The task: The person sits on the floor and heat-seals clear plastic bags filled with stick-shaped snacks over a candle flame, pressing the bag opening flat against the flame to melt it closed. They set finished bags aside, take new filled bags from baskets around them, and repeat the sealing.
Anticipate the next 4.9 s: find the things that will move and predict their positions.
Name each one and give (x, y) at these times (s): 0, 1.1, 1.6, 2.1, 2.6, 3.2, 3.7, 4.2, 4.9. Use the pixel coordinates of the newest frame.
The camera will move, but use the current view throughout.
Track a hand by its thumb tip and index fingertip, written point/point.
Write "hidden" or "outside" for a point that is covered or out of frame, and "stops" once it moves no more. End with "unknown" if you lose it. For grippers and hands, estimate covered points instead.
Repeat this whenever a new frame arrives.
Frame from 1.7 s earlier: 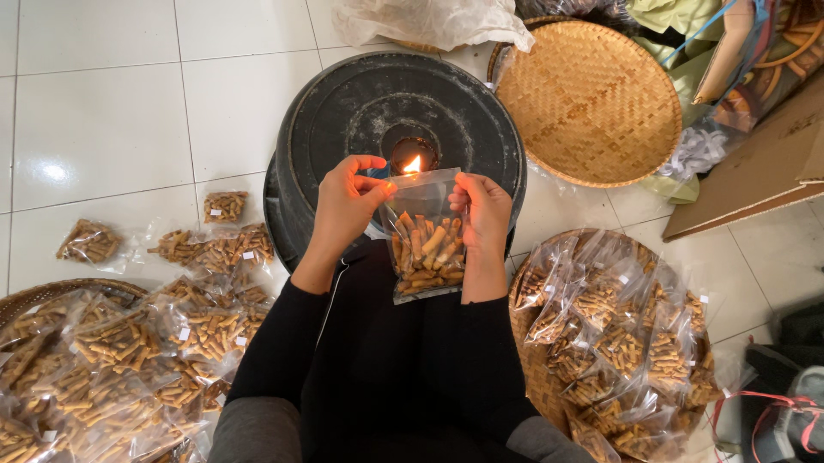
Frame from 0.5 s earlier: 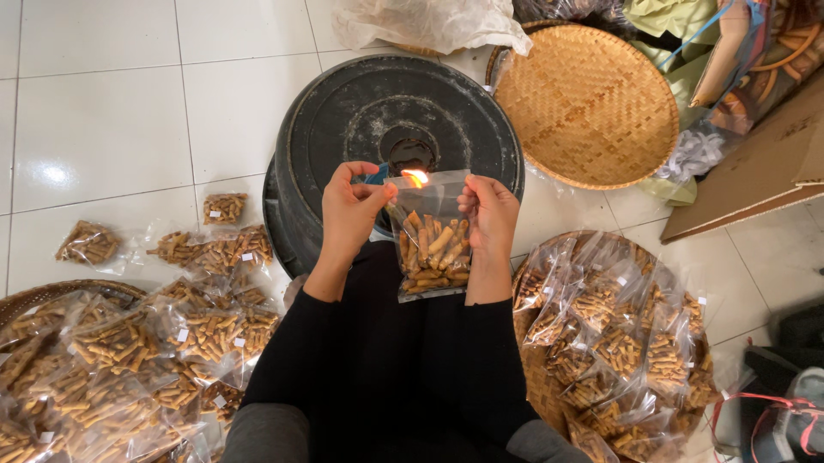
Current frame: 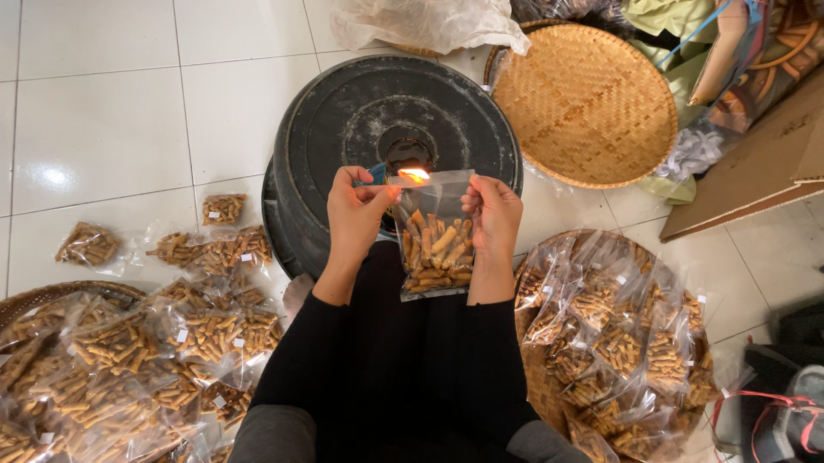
clear bag of stick snacks: (435, 238) (446, 240) (450, 240) (451, 240) (433, 239) (407, 243) (393, 252) (409, 298) (417, 316)
left hand: (391, 187)/(369, 179) (400, 190)/(371, 192) (405, 191)/(378, 192) (409, 191)/(380, 194) (386, 189)/(358, 193) (350, 205)/(320, 208) (332, 224)/(303, 232) (372, 280)/(344, 288) (382, 304)/(353, 318)
right hand: (478, 176)/(476, 179) (488, 179)/(486, 183) (494, 182)/(493, 185) (498, 183)/(496, 186) (476, 177)/(475, 180) (437, 174)/(434, 178) (417, 183)/(414, 187) (461, 277)/(473, 250) (434, 317)/(444, 266)

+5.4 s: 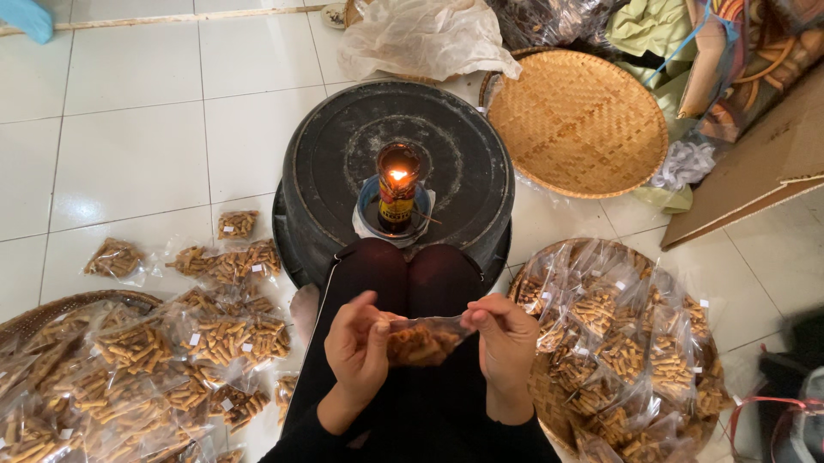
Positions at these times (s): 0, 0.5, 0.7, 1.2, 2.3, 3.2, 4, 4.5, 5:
clear bag of stick snacks: (421, 341) (405, 341) (418, 335) (260, 260) hidden hidden hidden hidden hidden
clear bag of stick snacks with white label: hidden hidden hidden hidden (624, 431) (587, 360) (455, 290) (422, 326) (422, 354)
left hand: (382, 317)/(372, 301) (377, 291)/(377, 273) (399, 292)/(403, 284) (192, 288)/(205, 275) (221, 290)/(190, 284) (453, 343)/(449, 311) (439, 326)/(439, 287) (400, 317)/(401, 282) (423, 318)/(396, 322)
right hand: (479, 310)/(473, 302) (448, 297)/(440, 292) (464, 277)/(450, 275) (566, 300)/(574, 300) (596, 439)/(612, 430) (615, 364)/(617, 366) (502, 293)/(476, 258) (468, 323)/(422, 285) (464, 317)/(410, 311)

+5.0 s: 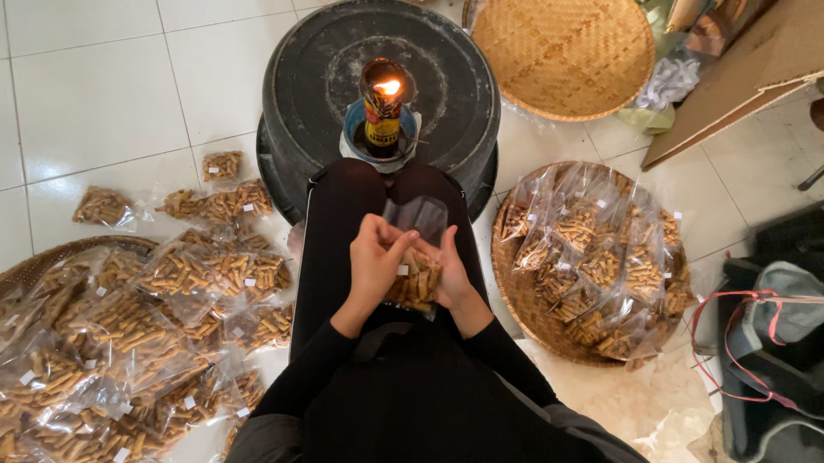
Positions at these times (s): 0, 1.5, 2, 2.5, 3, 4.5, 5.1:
clear bag of stick snacks with white label: (415, 264) (411, 259) (406, 262) (401, 262) (399, 265) (387, 273) (385, 276)
left hand: (414, 230)/(388, 235) (396, 239)/(395, 205) (390, 221)/(382, 222) (390, 212)/(392, 209) (406, 216)/(402, 213) (377, 228)/(375, 224) (387, 229)/(382, 213)
right hand: (452, 229)/(401, 228) (445, 232)/(444, 210) (440, 224)/(442, 220) (429, 219)/(434, 222) (426, 226)/(428, 217) (407, 226)/(407, 229) (407, 226)/(410, 229)

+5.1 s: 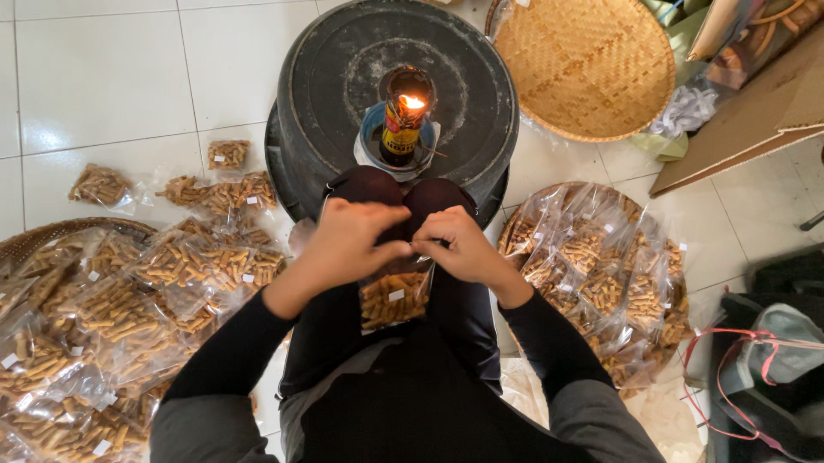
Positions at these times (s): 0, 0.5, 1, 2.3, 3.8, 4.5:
clear bag of stick snacks with white label: (393, 295) (396, 250) (388, 222) (369, 187) (377, 182) (379, 183)
left hand: (400, 248)/(396, 230) (412, 206)/(402, 210) (389, 158)/(385, 162) (374, 116)/(371, 119) (380, 110)/(375, 122) (372, 113)/(369, 124)
right hand: (419, 244)/(422, 247) (435, 196)/(436, 202) (399, 158)/(394, 155) (405, 129)/(399, 126) (416, 129)/(410, 127) (412, 128)/(406, 127)

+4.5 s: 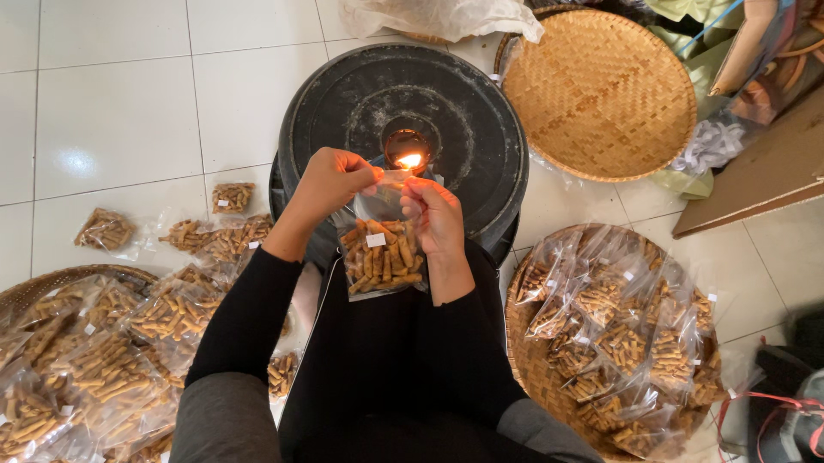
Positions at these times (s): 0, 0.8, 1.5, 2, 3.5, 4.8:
clear bag of stick snacks with white label: (382, 240) (389, 237) (394, 235) (400, 234) (423, 241) (434, 232)
left hand: (376, 172)/(373, 182) (379, 170)/(379, 178) (380, 171)/(377, 179) (380, 171)/(377, 178) (384, 186)/(386, 185) (397, 181)/(372, 170)
right hand: (419, 182)/(412, 181) (429, 180)/(422, 178) (437, 177)/(432, 179) (443, 177)/(437, 178) (463, 180)/(458, 179) (481, 176)/(479, 175)

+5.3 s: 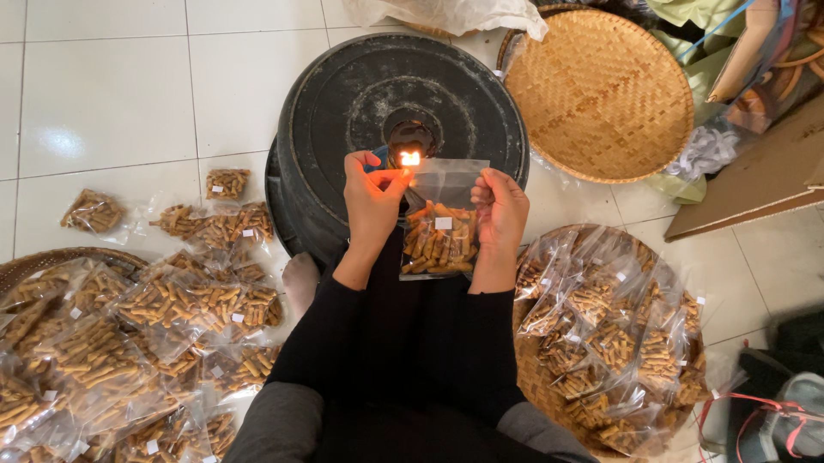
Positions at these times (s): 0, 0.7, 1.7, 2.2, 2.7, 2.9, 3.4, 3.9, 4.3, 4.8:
clear bag of stick snacks with white label: (443, 223) (439, 220) (400, 235) (424, 221) (452, 215) (441, 215) (409, 230) (442, 211) (432, 215) (396, 276)
left hand: (407, 171)/(376, 164) (398, 171)/(367, 167) (342, 200)/(310, 197) (379, 174)/(348, 165) (412, 170)/(381, 160) (395, 176)/(365, 167) (351, 217)/(320, 214) (398, 170)/(366, 161) (381, 183)/(351, 177) (342, 249)/(311, 251)
right hand: (491, 172)/(488, 170) (484, 165)/(482, 163) (429, 167)/(426, 170) (466, 160)/(463, 161) (497, 161)/(495, 163) (481, 157)/(479, 159) (427, 162)/(425, 165) (482, 152)/(480, 153) (465, 153)/(464, 154) (430, 213)/(426, 215)

